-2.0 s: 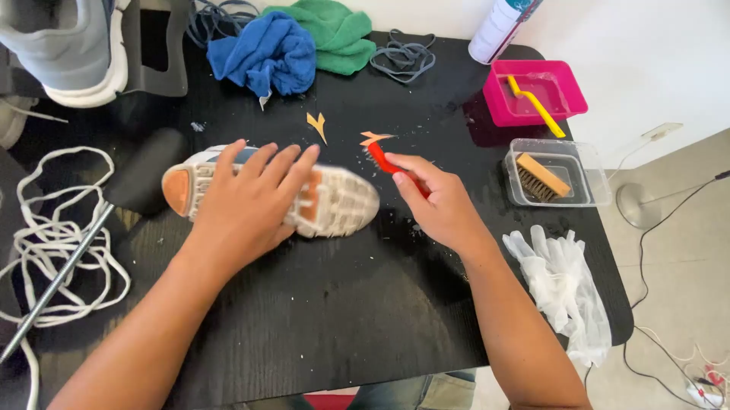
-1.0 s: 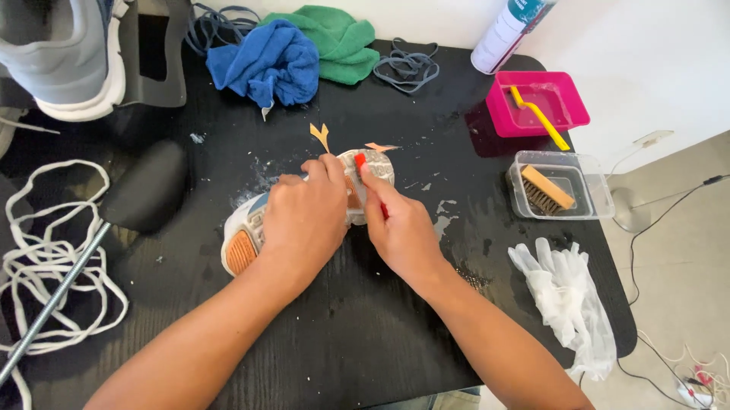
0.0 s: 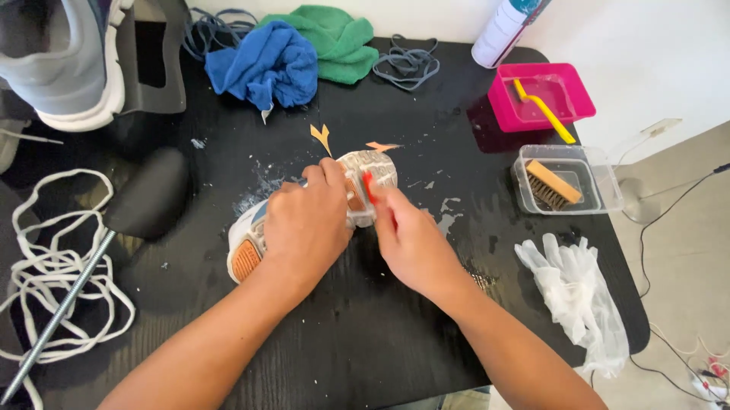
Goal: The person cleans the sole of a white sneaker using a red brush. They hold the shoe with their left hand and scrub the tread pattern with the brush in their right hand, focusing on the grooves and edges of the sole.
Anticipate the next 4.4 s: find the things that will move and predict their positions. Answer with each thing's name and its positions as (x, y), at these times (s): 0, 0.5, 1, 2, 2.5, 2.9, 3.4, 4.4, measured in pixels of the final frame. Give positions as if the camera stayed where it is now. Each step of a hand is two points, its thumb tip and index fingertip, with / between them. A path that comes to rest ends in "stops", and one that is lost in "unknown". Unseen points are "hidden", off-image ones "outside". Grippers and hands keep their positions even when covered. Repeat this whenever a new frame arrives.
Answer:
red brush: (380, 207) (387, 215) (384, 206) (387, 194) (399, 207) (395, 196) (406, 220) (395, 208)
left hand: (329, 206)/(321, 175) (330, 206)/(321, 172) (331, 197)/(320, 170) (339, 223)/(329, 172) (343, 230)/(337, 175) (346, 237)/(345, 185) (344, 231)/(345, 184) (348, 233)/(339, 171)
right hand: (381, 212)/(369, 198) (385, 215)/(373, 207) (383, 204)/(371, 192) (388, 198)/(374, 188) (400, 209)/(380, 199) (396, 204)/(382, 192) (407, 215)/(388, 208) (396, 210)/(386, 206)

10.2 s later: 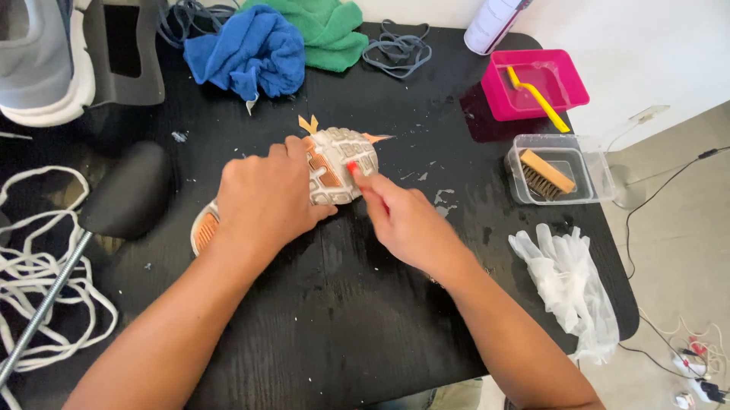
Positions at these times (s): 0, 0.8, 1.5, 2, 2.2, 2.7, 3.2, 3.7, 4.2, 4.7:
white and blue sneaker with orange sole patches: (287, 190) (304, 204) (351, 235) (325, 252) (330, 242) (316, 171) (289, 135) (261, 127) (257, 125) (278, 90)
red brush: (370, 192) (374, 188) (390, 190) (397, 226) (399, 217) (374, 161) (343, 128) (309, 109) (300, 114) (347, 109)
left hand: (323, 203)/(287, 154) (338, 214)/(288, 174) (344, 159)/(360, 167) (297, 168)/(352, 166) (308, 192)/(342, 177) (287, 157)/(326, 40) (272, 43)/(303, 3) (236, 39)/outside (225, 43)/(251, 4) (273, 60)/outside
right hand: (372, 198)/(356, 188) (375, 192)/(363, 178) (396, 185)/(374, 167) (403, 227)/(380, 197) (407, 213)/(384, 184) (368, 172)/(355, 126) (335, 137)/(325, 114) (302, 110)/(290, 91) (291, 116)/(275, 105) (355, 92)/(337, 56)

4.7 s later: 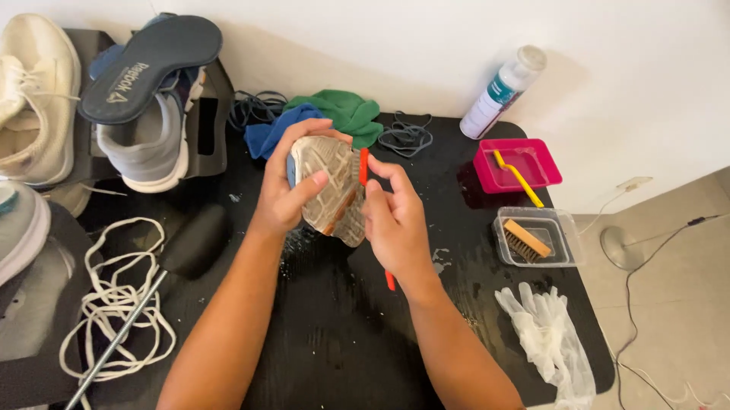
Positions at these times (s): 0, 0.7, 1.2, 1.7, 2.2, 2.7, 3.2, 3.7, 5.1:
white and blue sneaker with orange sole patches: (328, 190) (332, 191) (336, 191) (329, 187) (330, 183) (335, 184) (328, 180) (335, 181) (356, 207)
red brush: (370, 198) (365, 204) (366, 206) (362, 198) (362, 186) (358, 210) (361, 186) (359, 213) (385, 249)
left hand: (329, 175)/(327, 124) (342, 188)/(332, 149) (347, 198)/(335, 157) (339, 190)/(330, 153) (342, 192)/(333, 149) (334, 187)/(330, 150) (333, 184)/(329, 146) (334, 185)/(329, 143) (329, 135)/(372, 149)
right hand: (376, 189)/(365, 164) (371, 195)/(357, 182) (368, 194)/(361, 181) (367, 188)/(359, 175) (369, 174)/(364, 157) (366, 183)/(361, 166) (367, 178)/(359, 162) (364, 207)/(356, 186) (384, 256)/(374, 242)

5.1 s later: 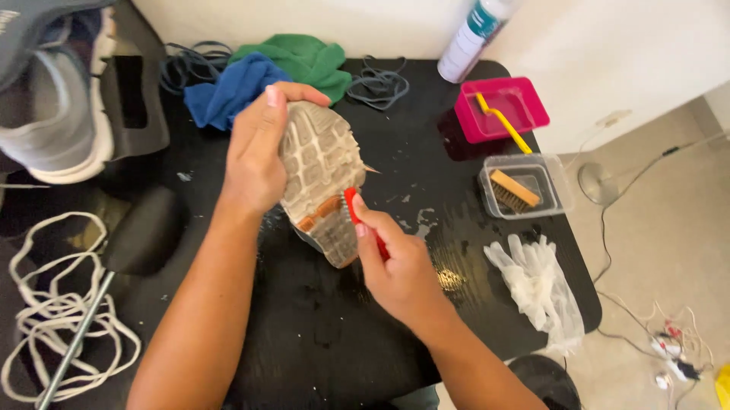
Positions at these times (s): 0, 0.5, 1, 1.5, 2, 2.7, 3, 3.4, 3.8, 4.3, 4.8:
white and blue sneaker with orange sole patches: (323, 182) (352, 187) (379, 191) (342, 195) (306, 188) (309, 193) (309, 192) (320, 189) (316, 187) (340, 184) (325, 175)
red brush: (365, 224) (562, 190) (570, 188) (458, 198) (342, 194) (347, 162) (352, 176) (363, 176) (361, 193) (383, 175) (365, 201)
left hand: (275, 91)/(336, 106) (335, 153)/(358, 124) (360, 148)/(395, 137) (290, 123)/(366, 131) (266, 98)/(333, 99) (275, 111)/(330, 109) (274, 113)/(331, 105) (340, 159)/(343, 107) (319, 156)/(318, 108) (347, 181)/(341, 125) (329, 177)/(322, 124)
right hand: (365, 232)/(352, 218) (565, 192)/(570, 211) (576, 192)/(569, 185) (445, 207)/(442, 197) (341, 197)/(342, 212) (336, 166)/(339, 177) (343, 185)/(341, 189) (358, 184)/(352, 194) (359, 196)/(347, 206) (388, 164)/(372, 165) (369, 200)/(354, 204)

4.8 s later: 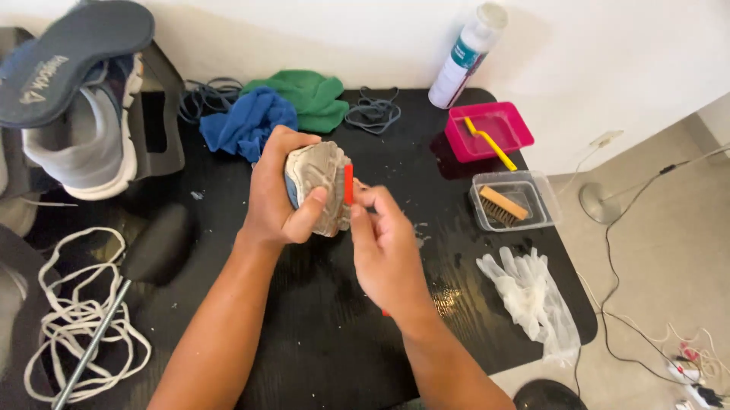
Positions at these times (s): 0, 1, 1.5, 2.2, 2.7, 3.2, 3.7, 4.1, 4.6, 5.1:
white and blue sneaker with orange sole patches: (319, 186) (294, 168) (309, 179) (298, 171) (299, 171) (292, 168) (289, 164) (281, 157) (274, 151) (275, 153)
red brush: (356, 208) (340, 181) (348, 173) (330, 201) (323, 215) (321, 202) (317, 193) (306, 202) (311, 172) (314, 177)
left hand: (323, 187)/(317, 142) (290, 171)/(291, 127) (308, 183)/(305, 140) (283, 177)/(278, 132) (280, 174)/(273, 131) (274, 172)/(269, 128) (263, 161)/(268, 117) (252, 148)/(261, 109) (261, 142)/(256, 110) (266, 157)/(251, 116)
right hand: (359, 207)/(346, 211) (338, 185)/(332, 188) (353, 170)/(344, 182) (328, 208)/(319, 210) (325, 221)/(316, 227) (322, 208)/(313, 211) (319, 200)/(309, 195) (307, 211)/(299, 205) (312, 178)/(311, 197) (314, 177)/(305, 183)

